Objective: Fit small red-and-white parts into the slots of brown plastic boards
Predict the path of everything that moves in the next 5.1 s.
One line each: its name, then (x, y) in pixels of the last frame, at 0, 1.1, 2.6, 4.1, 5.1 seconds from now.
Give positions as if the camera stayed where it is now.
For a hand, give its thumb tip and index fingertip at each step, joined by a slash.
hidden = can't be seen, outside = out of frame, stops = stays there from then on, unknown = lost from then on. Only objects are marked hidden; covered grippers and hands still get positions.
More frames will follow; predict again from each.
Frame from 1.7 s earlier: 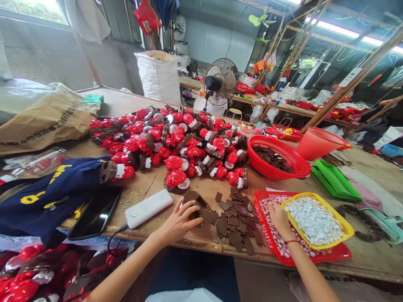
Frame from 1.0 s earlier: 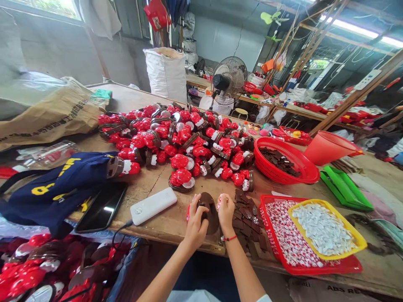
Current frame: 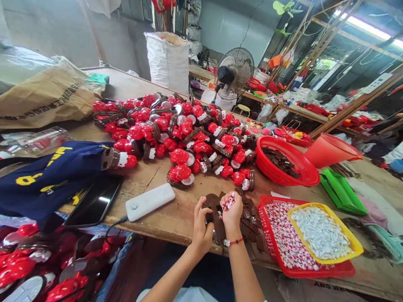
red toy with slotted brown base: (213, 216) (210, 214) (209, 206) (211, 214) (212, 213)
handful of small red-and-white parts: (229, 201) (223, 201) (216, 202) (217, 210) (212, 214)
small white plastic pieces: hidden hidden hidden (240, 209) (217, 210)
left hand: (207, 223)/(213, 214) (207, 220)/(209, 206) (201, 208)/(205, 203) (203, 219)/(209, 212) (204, 218)/(210, 212)
right hand: (231, 193)/(231, 199) (223, 193)/(224, 200) (264, 195)/(263, 203) (243, 208)/(241, 213) (216, 211)/(213, 214)

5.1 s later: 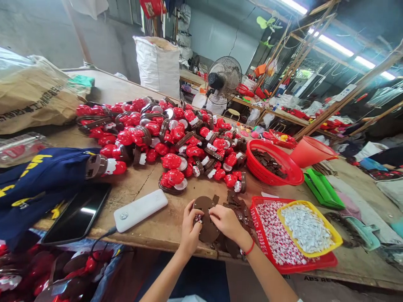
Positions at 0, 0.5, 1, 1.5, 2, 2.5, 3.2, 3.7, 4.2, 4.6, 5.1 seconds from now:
red toy with slotted brown base: (206, 219) (196, 225) (206, 234) (208, 236) (207, 236) (206, 237) (207, 239) (208, 239) (206, 235) (205, 235) (208, 237)
handful of small red-and-white parts: (206, 220) (204, 222) (213, 231) (212, 229) hidden hidden hidden hidden hidden hidden hidden
small brown plastic cover: hidden (231, 198) (223, 210) (219, 226) (203, 235) (201, 236) (205, 237) (203, 238) hidden hidden hidden
left hand: (198, 224)/(204, 218) (186, 229)/(186, 213) (196, 238)/(199, 218) (203, 245)/(200, 224) (199, 238)/(198, 220) (195, 237)/(197, 219) unknown
right hand: (210, 216)/(208, 220) (234, 201)/(232, 196) (227, 209)/(223, 203) (225, 223)/(226, 221) (210, 237)/(208, 236) (209, 242)/(202, 238) (215, 244)/(208, 240) (210, 247)/(202, 242) (207, 253)/(198, 239) (229, 218)/(224, 213) (225, 208)/(224, 210)

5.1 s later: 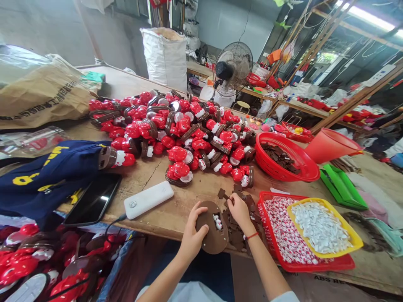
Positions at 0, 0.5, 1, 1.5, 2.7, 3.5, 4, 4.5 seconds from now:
red toy with slotted brown base: (212, 227) (215, 229) (215, 227) (213, 224) outside outside hidden hidden
small brown plastic cover: (227, 199) (222, 218) (221, 215) (219, 215) hidden hidden hidden hidden
left hand: (204, 227)/(208, 210) (208, 231)/(211, 212) (208, 231)/(209, 210) (207, 227)/(208, 208) outside/(144, 288) outside unknown
right hand: (230, 201)/(229, 202) (229, 220)/(224, 221) (228, 221)/(225, 226) (223, 222)/(218, 220) outside/(164, 292) outside outside (213, 263)/(207, 253)

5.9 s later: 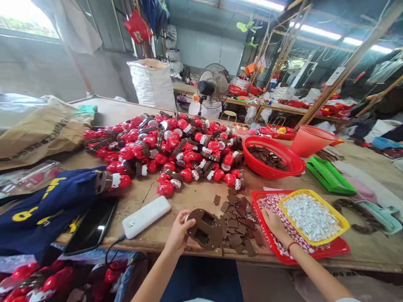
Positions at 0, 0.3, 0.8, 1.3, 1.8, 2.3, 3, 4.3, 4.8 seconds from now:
red toy with slotted brown base: (205, 229) (211, 233) (210, 227) (209, 223) (211, 224) (211, 225) (214, 218) (205, 221) (206, 226)
handful of small red-and-white parts: (267, 212) (277, 205) (220, 210) (229, 211) (226, 217) (212, 215) (215, 223) (207, 226) (204, 217)
small white plastic pieces: hidden hidden hidden hidden hidden hidden hidden (289, 215) (207, 233)
left hand: (196, 218)/(189, 213) (199, 224)/(194, 220) (209, 224)/(200, 219) (200, 222)/(193, 219) (203, 225)/(195, 221) (203, 224)/(196, 220) (204, 217)/(196, 216) (192, 221)/(186, 218) (195, 226)/(187, 223)
right hand: (261, 209)/(263, 217) (273, 198)/(273, 207) (225, 199)/(223, 208) (231, 195)/(230, 208) (230, 201)/(228, 214) (215, 201)/(216, 211) (237, 200)/(237, 212) (291, 216)/(289, 219) (212, 228)/(211, 235)

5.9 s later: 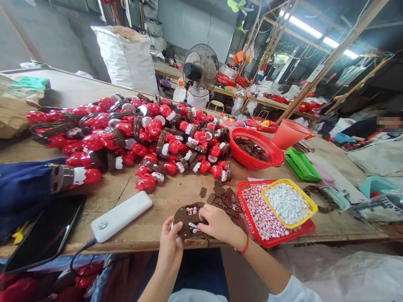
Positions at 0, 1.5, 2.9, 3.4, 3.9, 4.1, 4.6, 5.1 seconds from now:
red toy with slotted brown base: (191, 219) (181, 231) (179, 230) (176, 231) (167, 227) (169, 225) (180, 234) (184, 246)
handful of small red-and-white parts: (192, 211) (181, 220) (181, 219) (179, 219) (173, 215) (170, 214) (180, 222) (183, 233)
small brown plastic cover: hidden (204, 212) (182, 236) (178, 239) hidden hidden hidden hidden
small brown plastic cover: hidden hidden hidden hidden hidden hidden (202, 199) (193, 220)
left hand: (182, 222)/(173, 218) (173, 237)/(168, 214) (167, 234)/(166, 220) (166, 234)/(165, 219) (167, 227)/(161, 216) (164, 226)/(158, 217) (173, 236)/(166, 221) (175, 238)/(168, 233)
right hand: (198, 225)/(201, 225) (207, 214)/(204, 202) (185, 243)/(182, 238) (185, 247)/(175, 236) (173, 247)/(162, 233) (196, 210)/(191, 200) (201, 199)/(200, 194) (200, 212)/(195, 213)

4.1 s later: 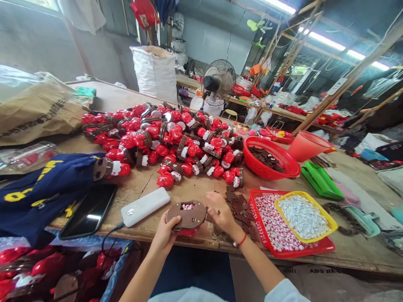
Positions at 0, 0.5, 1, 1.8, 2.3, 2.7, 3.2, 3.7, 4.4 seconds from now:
red toy with slotted brown base: (186, 216) (196, 224) (200, 236) (198, 239) (193, 258) outside outside hidden hidden
red toy with slotted brown base: (168, 177) (168, 177) (168, 177) (168, 177) (168, 177) (168, 177) (168, 177) (168, 177) (174, 168)
handful of small red-and-white parts: (188, 206) (197, 214) (199, 224) hidden hidden hidden hidden hidden hidden
small brown plastic cover: hidden (214, 199) (207, 215) (199, 227) hidden hidden hidden hidden hidden
left hand: (183, 215)/(177, 207) (191, 225)/(185, 212) (192, 227)/(186, 223) (194, 230)/(186, 224) (187, 251)/(179, 242) outside outside unknown
right hand: (210, 206)/(206, 197) (213, 199)/(213, 194) (215, 209)/(210, 208) (206, 224)/(200, 227) (196, 241)/(203, 242) outside outside (215, 250)/(208, 249) (268, 205)/(262, 201)

